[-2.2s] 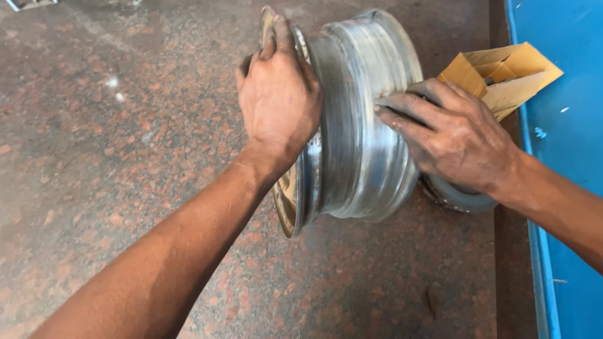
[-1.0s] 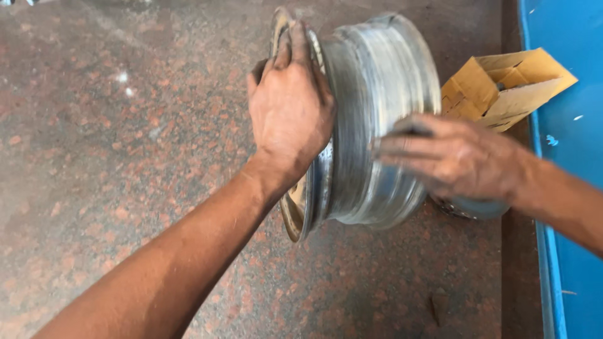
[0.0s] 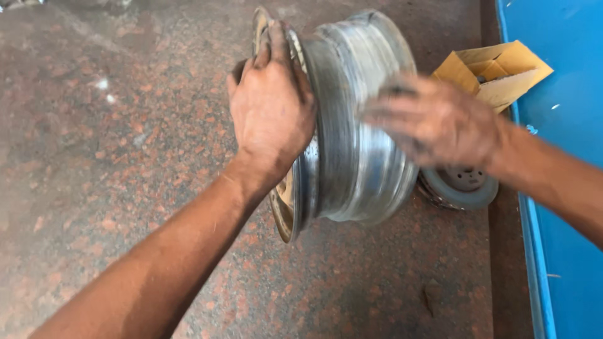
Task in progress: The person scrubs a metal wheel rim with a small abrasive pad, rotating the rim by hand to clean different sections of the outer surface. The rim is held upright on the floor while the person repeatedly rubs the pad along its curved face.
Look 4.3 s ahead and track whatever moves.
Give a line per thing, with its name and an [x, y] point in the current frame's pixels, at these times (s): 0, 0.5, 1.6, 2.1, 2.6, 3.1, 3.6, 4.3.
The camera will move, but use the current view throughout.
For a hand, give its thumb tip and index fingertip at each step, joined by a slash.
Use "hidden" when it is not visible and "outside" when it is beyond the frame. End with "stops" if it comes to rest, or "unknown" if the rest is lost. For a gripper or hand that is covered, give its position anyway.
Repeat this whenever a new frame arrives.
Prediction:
silver metal wheel rim: [335, 121] [338, 129] [344, 128] [342, 131] [346, 113] [349, 97] [347, 105] [344, 104]
small gray abrasive pad: [379, 102] [382, 110] [382, 131] [376, 84] [378, 111] [381, 94] [375, 132] [380, 106]
left hand: [292, 76]/[271, 28] [296, 76]/[271, 26] [298, 91]/[273, 44] [297, 62]/[277, 47] [313, 69]/[291, 40] [309, 89]/[281, 42] [311, 81]/[284, 39] [315, 90]/[286, 41]
right hand: [391, 135]/[370, 133] [391, 141]/[365, 135] [392, 146]/[363, 138] [384, 111]/[366, 99] [386, 145]/[368, 120] [391, 136]/[370, 117] [382, 141]/[360, 136] [391, 139]/[381, 130]

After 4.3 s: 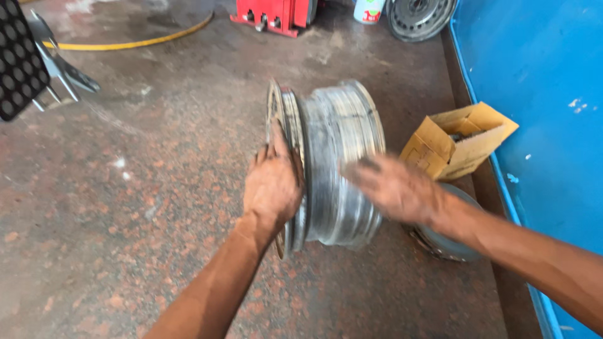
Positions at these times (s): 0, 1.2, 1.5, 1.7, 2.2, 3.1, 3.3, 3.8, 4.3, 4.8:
silver metal wheel rim: [325, 166] [330, 165] [330, 160] [328, 162] [325, 163] [322, 144] stops
small gray abrasive pad: [358, 165] [358, 187] [363, 170] [361, 185] [355, 167] [352, 146] [354, 140] [353, 141] [356, 146] [351, 123]
left hand: [298, 156]/[270, 119] [297, 163]/[269, 123] [296, 163]/[269, 120] [296, 157]/[268, 120] [294, 162]/[264, 123] [290, 116]/[270, 94] [290, 111]/[271, 89] [291, 110]/[273, 90] [291, 108]/[273, 87] [291, 115]/[271, 93]
right hand: [372, 193]/[362, 186] [373, 192]/[348, 193] [372, 187]/[343, 184] [382, 184]/[351, 187] [367, 194]/[350, 174] [371, 172]/[348, 146] [369, 163]/[346, 145] [367, 164]/[344, 135] [372, 162]/[346, 135] [369, 165]/[348, 132]

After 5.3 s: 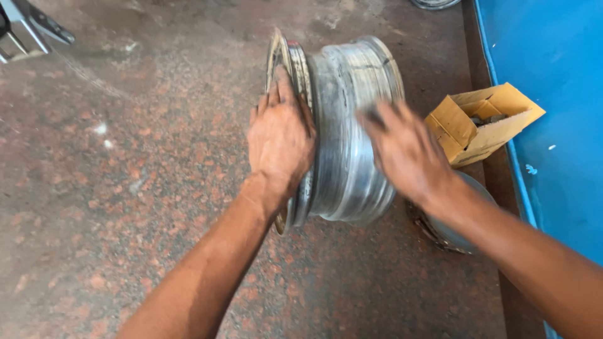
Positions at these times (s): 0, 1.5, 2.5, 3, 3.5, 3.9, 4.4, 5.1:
silver metal wheel rim: [334, 132] [325, 150] [345, 186] [340, 182] [344, 180] [343, 186] [340, 180] [342, 187]
small gray abrasive pad: [371, 114] [416, 153] [379, 161] [374, 157] [370, 125] [377, 170] [370, 127] [380, 162]
left hand: [298, 98]/[270, 63] [293, 152]/[258, 113] [293, 106]/[264, 75] [291, 112]/[267, 79] [292, 113]/[273, 89] [286, 113]/[270, 90] [286, 117]/[268, 86] [281, 120]/[266, 95]
right hand: [385, 148]/[356, 113] [421, 181]/[404, 158] [407, 188]/[369, 172] [385, 186]/[354, 156] [384, 175]/[353, 150] [394, 186]/[361, 171] [390, 172]/[366, 161] [384, 172]/[364, 156]

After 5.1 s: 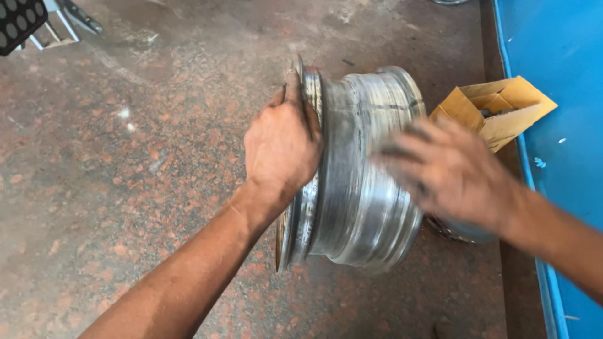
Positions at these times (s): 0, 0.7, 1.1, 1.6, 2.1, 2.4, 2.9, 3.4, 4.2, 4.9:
silver metal wheel rim: [351, 167] [351, 165] [354, 166] [352, 168] [351, 169] [366, 161] [346, 164] [350, 161] [344, 160] [352, 162]
small gray abrasive pad: [386, 147] [382, 143] [378, 97] [389, 135] [385, 141] [399, 130] [383, 93] [383, 104] [378, 93] [381, 116]
left hand: [299, 102]/[287, 79] [309, 108]/[290, 68] [309, 112]/[290, 77] [307, 112]/[289, 74] [301, 112]/[283, 77] [305, 98]/[284, 60] [298, 100]/[284, 77] [302, 97]/[284, 66] [295, 100]/[280, 69] [293, 101]/[278, 68]
right hand: [390, 155]/[373, 141] [383, 161]/[365, 149] [385, 136]/[369, 125] [390, 155]/[379, 148] [398, 160]/[377, 139] [402, 152]/[383, 131] [401, 132]/[386, 116] [395, 124]/[376, 113] [394, 128]/[368, 118] [393, 129]/[368, 118]

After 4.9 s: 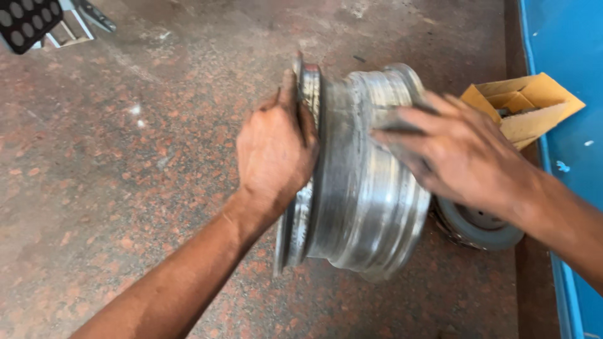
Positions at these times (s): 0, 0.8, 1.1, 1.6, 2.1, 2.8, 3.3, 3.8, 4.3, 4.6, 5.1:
silver metal wheel rim: [354, 169] [352, 169] [350, 171] [350, 170] [345, 168] [341, 171] [341, 172] [344, 170] [340, 173] stops
small gray abrasive pad: [387, 123] [383, 106] [378, 120] [380, 103] [383, 121] [370, 95] [380, 124] [386, 123] [381, 96] [379, 93] [375, 118]
left hand: [295, 106]/[282, 72] [301, 104]/[286, 71] [307, 94]/[293, 61] [297, 111]/[284, 81] [293, 102]/[281, 70] [294, 110]/[279, 76] [294, 116]/[279, 76] [291, 119]/[276, 81] [291, 127]/[277, 87] [291, 128]/[277, 90] [296, 127]/[281, 83]
right hand: [399, 137]/[373, 125] [411, 158]/[384, 147] [401, 153]/[366, 130] [399, 135]/[364, 121] [396, 142]/[366, 126] [382, 133]/[361, 120] [393, 141]/[361, 131] [387, 139]/[369, 123] [399, 137]/[379, 120] [405, 151]/[385, 139] [391, 140]/[360, 127]

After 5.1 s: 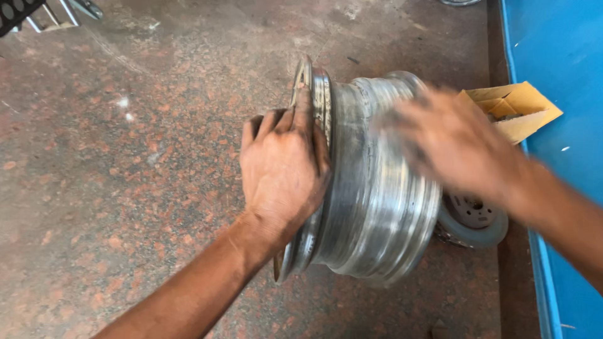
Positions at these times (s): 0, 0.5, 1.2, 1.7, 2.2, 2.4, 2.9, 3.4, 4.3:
silver metal wheel rim: [359, 176] [354, 163] [358, 131] [353, 123] [350, 130] [350, 120] [352, 131] [348, 128] [346, 125]
small gray abrasive pad: [390, 118] [389, 136] [347, 225] [385, 117] [383, 144] [386, 103] [391, 139] [397, 140] [401, 121]
left hand: [316, 128]/[300, 83] [309, 107]/[282, 76] [317, 100]/[300, 87] [320, 104]/[292, 46] [331, 101]/[297, 49] [328, 114]/[301, 57] [325, 113]/[302, 57] [319, 111]/[298, 53] [311, 107]/[292, 56]
right hand: [405, 140]/[375, 127] [385, 170]/[373, 137] [361, 236]/[337, 230] [402, 147]/[377, 133] [383, 157]/[362, 149] [403, 149]/[387, 123] [408, 156]/[369, 137] [409, 155]/[377, 138] [411, 166]/[397, 123]

